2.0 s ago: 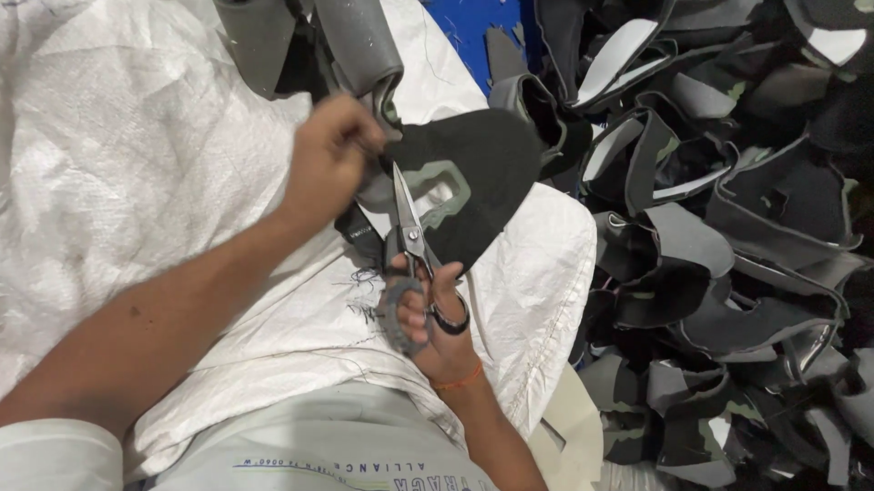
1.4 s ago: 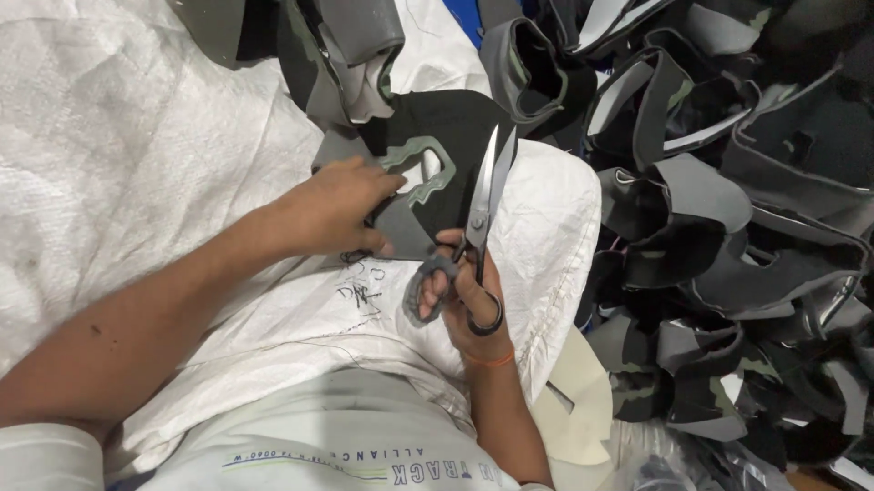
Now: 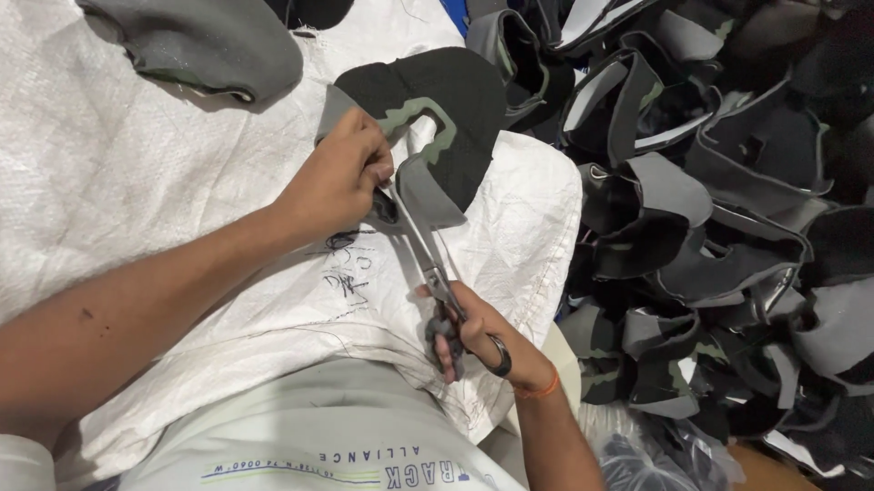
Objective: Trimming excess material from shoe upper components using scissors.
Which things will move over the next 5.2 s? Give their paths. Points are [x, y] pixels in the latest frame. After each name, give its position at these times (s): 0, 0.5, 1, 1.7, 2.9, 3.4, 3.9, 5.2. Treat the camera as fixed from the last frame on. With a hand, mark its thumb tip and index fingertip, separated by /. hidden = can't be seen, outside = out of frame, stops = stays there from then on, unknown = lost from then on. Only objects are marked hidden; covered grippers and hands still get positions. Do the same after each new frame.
large metal scissors: [436, 277] [425, 251] [454, 272] [580, 197] [443, 198] [443, 203] [453, 209] [471, 141]
black and gray shoe upper: [421, 134] [420, 138] [419, 144] [481, 61] outside outside outside outside
left hand: [375, 170]/[378, 173] [382, 177]/[380, 179] [332, 76]/[318, 60] [453, 147]/[468, 98] outside [345, 31]/outside [349, 55]/outside outside
right hand: [474, 319]/[419, 288] [432, 295]/[404, 281] [486, 326]/[422, 298] [504, 235]/[541, 180] [382, 287]/[395, 203] [436, 321]/[395, 197] [379, 279]/[399, 220] [440, 251]/[473, 102]

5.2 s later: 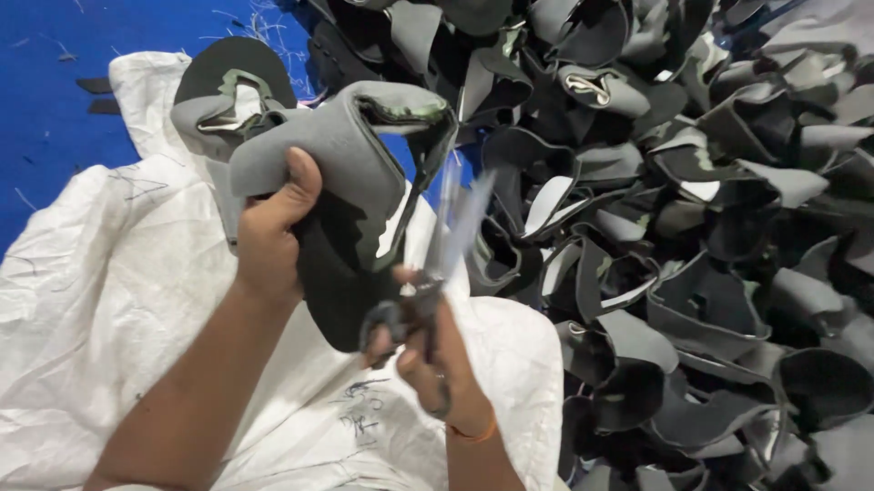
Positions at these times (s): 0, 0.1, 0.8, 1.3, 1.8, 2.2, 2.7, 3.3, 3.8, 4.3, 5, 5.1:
large metal scissors: [427, 286] [409, 294] [412, 311] [396, 322] [503, 265] [540, 261] [473, 234] [454, 267] hidden hidden [354, 307] [312, 340]
black and gray shoe upper: [348, 198] [355, 202] [327, 222] [313, 237] [406, 202] [420, 261] hidden hidden hidden hidden hidden hidden
black and gray shoe upper: [221, 179] [221, 179] [221, 179] [221, 179] [221, 179] [221, 179] [221, 179] [144, 209] [304, 271] [34, 276] outside outside
left hand: [299, 154]/[350, 150] [311, 158]/[345, 150] [331, 218]/[335, 164] [326, 241]/[329, 182] [334, 293]/[337, 284] [375, 330]/[405, 277] outside [290, 204]/[267, 200] [384, 327]/[399, 271] [293, 232]/[328, 225] [83, 242]/[85, 176] [26, 247]/[21, 178]
right hand: [414, 351]/[428, 266] [403, 366]/[388, 281] [372, 372]/[380, 320] [378, 401]/[367, 333] [443, 320]/[458, 261] [462, 292]/[468, 259] [436, 266]/[444, 249] [421, 289]/[432, 268] unknown

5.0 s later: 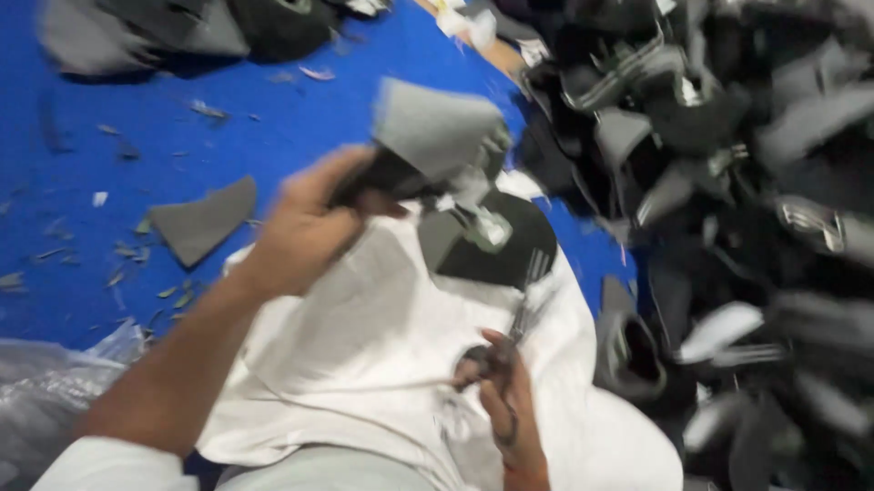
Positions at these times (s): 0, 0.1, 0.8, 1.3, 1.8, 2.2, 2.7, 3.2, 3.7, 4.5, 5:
large metal scissors: [508, 348] [465, 357] [458, 286] [432, 311] [449, 289] [473, 305] [409, 294] [413, 297] [407, 296] [478, 330] [397, 328]
black and gray shoe upper: [423, 150] [366, 146] [406, 194] [381, 174] [385, 188] [365, 233] [390, 232] [377, 244] [360, 246] [409, 214] [413, 215]
left hand: [368, 207]/[392, 164] [345, 197]/[363, 154] [343, 264]/[390, 258] [340, 237]/[350, 221] [324, 256]/[352, 244] [329, 221]/[324, 176] [387, 235]/[387, 210] [393, 220]/[407, 211] [353, 221]/[371, 182] [366, 245]/[367, 231] [367, 235]/[367, 235]
right hand: [482, 378]/[489, 332] [467, 389]/[455, 335] [513, 314]/[413, 309] [476, 346]/[389, 337] [489, 322]/[415, 320] [444, 337]/[453, 289] [387, 322]/[387, 297] [392, 325]/[388, 316] [387, 328]/[388, 321] [449, 348]/[456, 323] [429, 364]/[364, 343]

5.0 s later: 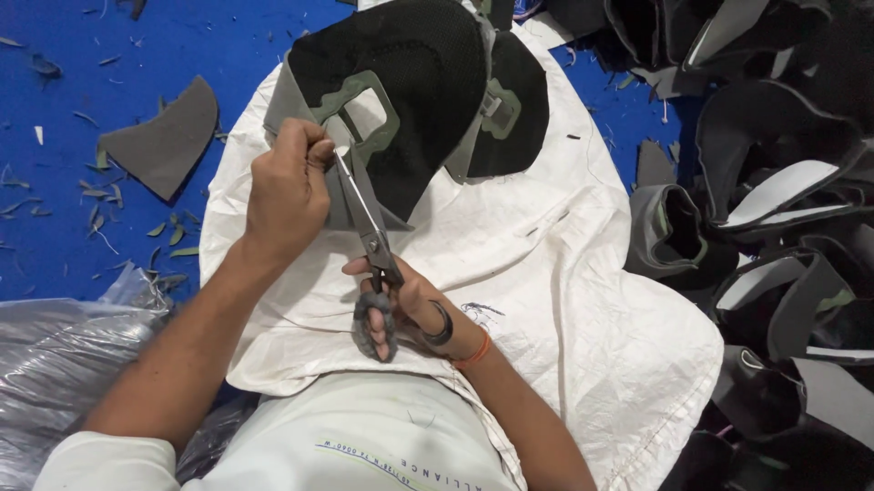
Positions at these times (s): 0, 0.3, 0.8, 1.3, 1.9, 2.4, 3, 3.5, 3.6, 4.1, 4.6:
large metal scissors: [377, 248] [376, 252] [452, 219] [471, 186] [784, 209] [676, 274] [553, 265] [534, 265] [531, 263] [513, 273] [514, 265]
black and gray shoe upper: [380, 112] [371, 113] [356, 129] [373, 134] [533, 217] [586, 58] [545, 67] [534, 89] [525, 94] [525, 102] [534, 118]
left hand: [323, 146]/[322, 145] [308, 153]/[314, 148] [291, 155]/[294, 146] [304, 114]/[276, 71] [464, 232]/[502, 182] [590, 133]/[616, 75] [521, 125]/[544, 63] [502, 143]/[521, 82] [495, 144]/[514, 91] [489, 150]/[495, 119] [489, 165]/[489, 148]
right hand: [416, 284]/[347, 269] [429, 277]/[349, 280] [400, 253]/[411, 227] [414, 204]/[449, 169] [654, 218]/[709, 174] [603, 278]/[644, 242] [535, 339]/[521, 259] [545, 345]/[505, 261] [546, 344]/[503, 260] [478, 314]/[479, 288] [469, 321]/[483, 305]

